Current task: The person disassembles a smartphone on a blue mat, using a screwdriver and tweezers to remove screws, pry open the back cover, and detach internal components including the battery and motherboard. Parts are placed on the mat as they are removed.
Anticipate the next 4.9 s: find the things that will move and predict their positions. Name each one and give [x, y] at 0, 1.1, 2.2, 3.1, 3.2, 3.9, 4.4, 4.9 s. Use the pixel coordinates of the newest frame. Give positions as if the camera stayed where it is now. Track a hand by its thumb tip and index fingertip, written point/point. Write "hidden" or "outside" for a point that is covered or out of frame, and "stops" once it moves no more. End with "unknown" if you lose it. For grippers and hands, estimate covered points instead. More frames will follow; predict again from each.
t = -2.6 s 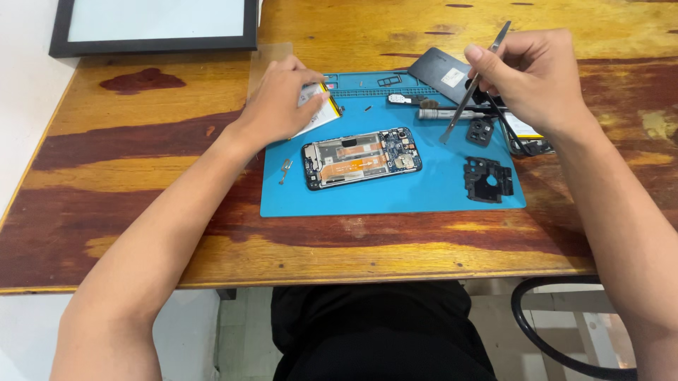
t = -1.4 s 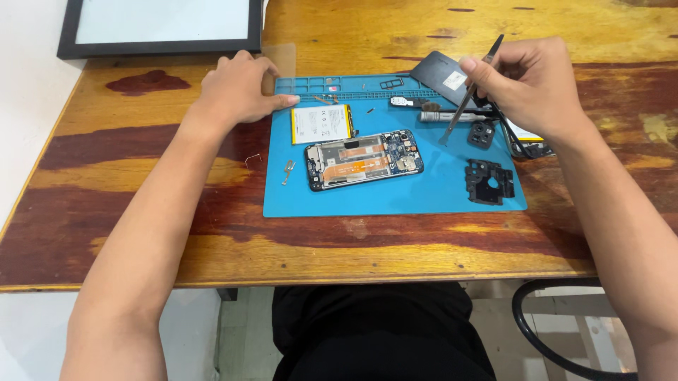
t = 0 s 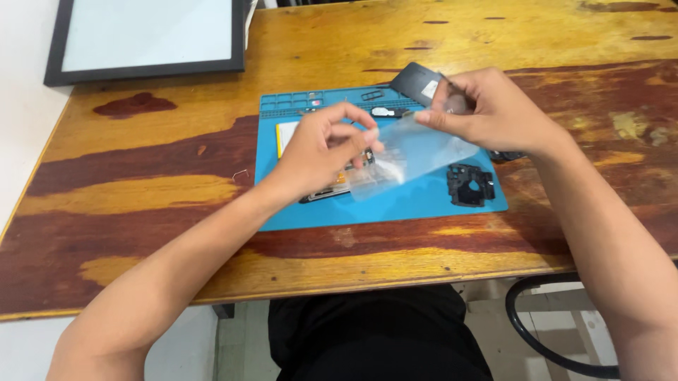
slim metal pry tool: [449, 85] [537, 44] [534, 55] [523, 63] [523, 63] [516, 67] [519, 59] [516, 60]
clear plastic sheet: [411, 155] [477, 89] [477, 95] [479, 100] [477, 103] [470, 102] [472, 95] [468, 92]
small black and silver speaker module: [389, 112] [377, 104] [294, 38] [334, 59] [345, 69] [342, 92] stops
opened smartphone frame with screen: [341, 180] [341, 180] [341, 180] [341, 180] [341, 180] [341, 180] [341, 170] [318, 116]
left hand: [372, 137]/[372, 133] [388, 115]/[380, 101] [287, 49]/[281, 48] [326, 65]/[328, 62] [339, 73]/[339, 69] [371, 137]/[353, 109] [363, 183]/[353, 141] [308, 87]/[350, 104]
right hand: [423, 119]/[439, 125] [509, 56]/[525, 75] [500, 70]/[518, 90] [492, 85]/[510, 89] [490, 88]/[507, 88] [488, 90]/[503, 91] [488, 81]/[502, 81] [485, 79]/[499, 82]

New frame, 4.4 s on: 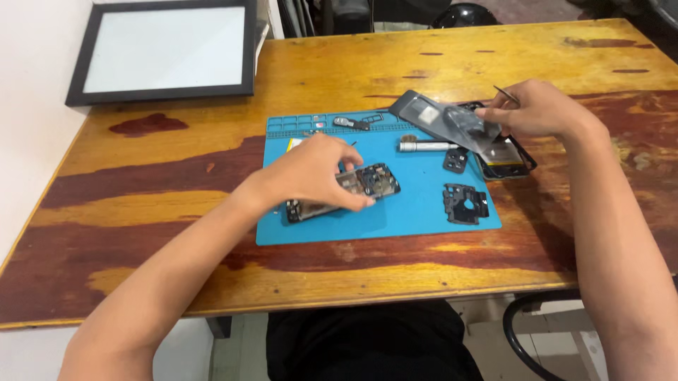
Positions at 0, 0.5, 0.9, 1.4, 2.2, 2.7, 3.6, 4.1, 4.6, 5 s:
slim metal pry tool: [507, 96] [505, 97] [504, 96] [516, 77] hidden hidden [435, 130] [439, 134] stops
opened smartphone frame with screen: [343, 193] [324, 144] [322, 149] [317, 148] [324, 144] [333, 160] [346, 183] [348, 191] [350, 177] [350, 179]
blue phone motherboard: [378, 181] hidden hidden hidden hidden [359, 113] [383, 147] [383, 158] [383, 168] [378, 169]
left hand: [363, 205]/[355, 167] [316, 118]/[353, 134] [317, 116]/[355, 130] [313, 111]/[351, 129] [321, 108]/[356, 132] [351, 142]/[335, 162] [366, 183]/[369, 176] [370, 200]/[375, 168] [370, 200]/[362, 147] [367, 198]/[349, 162]
right hand: [480, 115]/[493, 115] [477, 113]/[490, 116] [478, 114]/[490, 116] [482, 97]/[502, 98] [381, 157]/[370, 114] [381, 151]/[377, 119] [397, 134]/[389, 132] [396, 141]/[391, 135] [404, 122]/[393, 126] [471, 94]/[418, 121]

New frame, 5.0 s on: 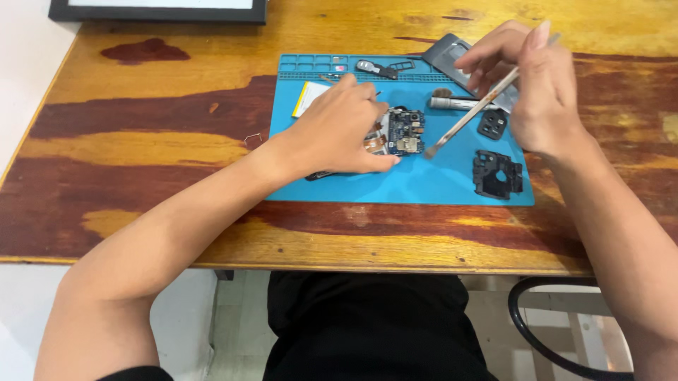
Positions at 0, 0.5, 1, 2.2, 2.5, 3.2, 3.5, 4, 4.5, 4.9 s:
slim metal pry tool: [487, 98] [487, 123] [464, 102] [427, 137] [419, 138] [423, 133] [421, 138] [423, 137] stops
opened smartphone frame with screen: [373, 140] [376, 141] [375, 137] [351, 148] stops
blue phone motherboard: [406, 131] [405, 131] [402, 126] [381, 120] [379, 124] [376, 121] [378, 123] [379, 123] stops
left hand: [392, 163]/[374, 120] [403, 160]/[397, 110] [403, 162]/[396, 104] [381, 108]/[384, 93] [376, 110]/[396, 94] [390, 129]/[384, 113] [391, 132]/[384, 114] [391, 133]/[383, 117] [393, 135]/[386, 117] [395, 136]/[388, 119]
right hand: [551, 43]/[466, 76] [510, 52]/[471, 92] [444, 109]/[443, 109] [442, 143]/[438, 137] [430, 146]/[430, 142] [435, 142]/[434, 140] [433, 143]/[433, 145] [433, 144]/[434, 145] [434, 141]/[438, 143] [435, 140]/[441, 141]

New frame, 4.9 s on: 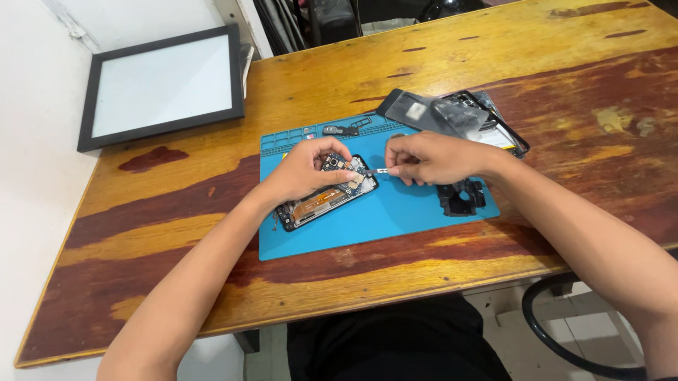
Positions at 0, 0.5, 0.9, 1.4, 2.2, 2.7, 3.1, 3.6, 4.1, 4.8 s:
white phone battery with yellow edges: [277, 159] [277, 159] [277, 159] [277, 159] [277, 159] [277, 159] [277, 159] [277, 159] [288, 164] [302, 170]
slim metal pry tool: [382, 170] [371, 172] [360, 179] [364, 184] [367, 191] [369, 204] [376, 170] [390, 115] [391, 128] [399, 158]
opened smartphone frame with screen: [326, 197] [326, 197] [326, 197] [326, 197] [326, 197] [326, 197] [326, 197] [323, 194] [331, 206] [339, 214]
blue phone motherboard: [344, 173] [344, 171] [342, 169] [342, 171] [339, 171] [339, 171] [340, 157] [382, 137] [385, 144] [388, 152]
left hand: [356, 179]/[349, 165] [353, 177]/[351, 159] [354, 174]/[352, 151] [352, 169]/[352, 153] [353, 183]/[355, 158] [351, 172]/[351, 151] [343, 158]/[340, 140] [345, 205]/[334, 150] [345, 221]/[326, 181] [306, 196]/[300, 154]
right hand: [391, 175]/[397, 174] [375, 183]/[367, 175] [374, 183]/[366, 175] [374, 188]/[368, 177] [374, 193]/[369, 179] [375, 209]/[376, 196] [361, 184]/[365, 160] [394, 127]/[401, 138] [392, 139]/[412, 152] [390, 171]/[428, 173]

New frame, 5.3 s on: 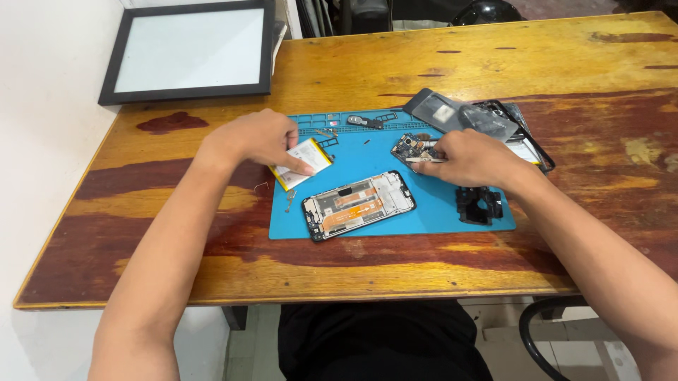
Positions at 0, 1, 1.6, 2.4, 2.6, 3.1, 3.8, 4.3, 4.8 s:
white phone battery with yellow edges: [302, 163] [282, 160] stops
slim metal pry tool: [426, 160] [414, 165] [409, 178] stops
blue phone motherboard: [415, 151] [400, 157] stops
small black-handled brush: [424, 138] [424, 138] [424, 138] [407, 146] [417, 165] [427, 175] [404, 177] [402, 179] [411, 194]
silver precision screwdriver: [443, 146] [443, 146] [443, 146] [428, 149] [424, 150] stops
left hand: [307, 179]/[285, 155] [351, 230]/[357, 182] [354, 240]/[351, 182] [366, 243]/[373, 199] [370, 238]/[370, 195] [369, 229]/[365, 192] stops
right hand: [413, 169]/[450, 179] [421, 165]/[416, 157] [463, 140]/[457, 136] [419, 165]/[420, 150] [422, 173]/[422, 172] [450, 182]/[434, 177] [418, 182]/[420, 182] [424, 182]/[429, 183] [426, 193]/[436, 198]

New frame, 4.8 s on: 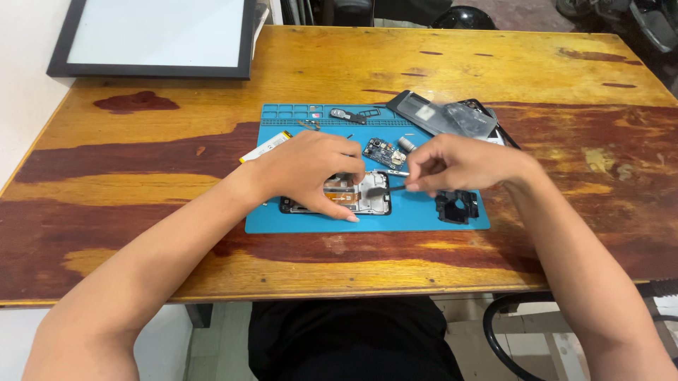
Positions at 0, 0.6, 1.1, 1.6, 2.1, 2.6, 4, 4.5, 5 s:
small black-handled brush: [394, 189] [405, 191] [408, 196] [402, 198] [392, 199] [389, 193] [400, 198] [398, 192] [398, 181]
left hand: [352, 221]/[349, 182] [351, 219]/[348, 180] [352, 220]/[348, 180] [353, 219]/[349, 180] [354, 221]/[356, 196] [357, 221]/[351, 193] stops
right hand: [408, 190]/[417, 195] [426, 189]/[429, 194] [429, 194]/[432, 198] [419, 197]/[420, 201] [411, 201]/[407, 200] [405, 195]/[414, 196] [422, 205]/[416, 202] [415, 197]/[421, 198] [412, 185]/[423, 187]

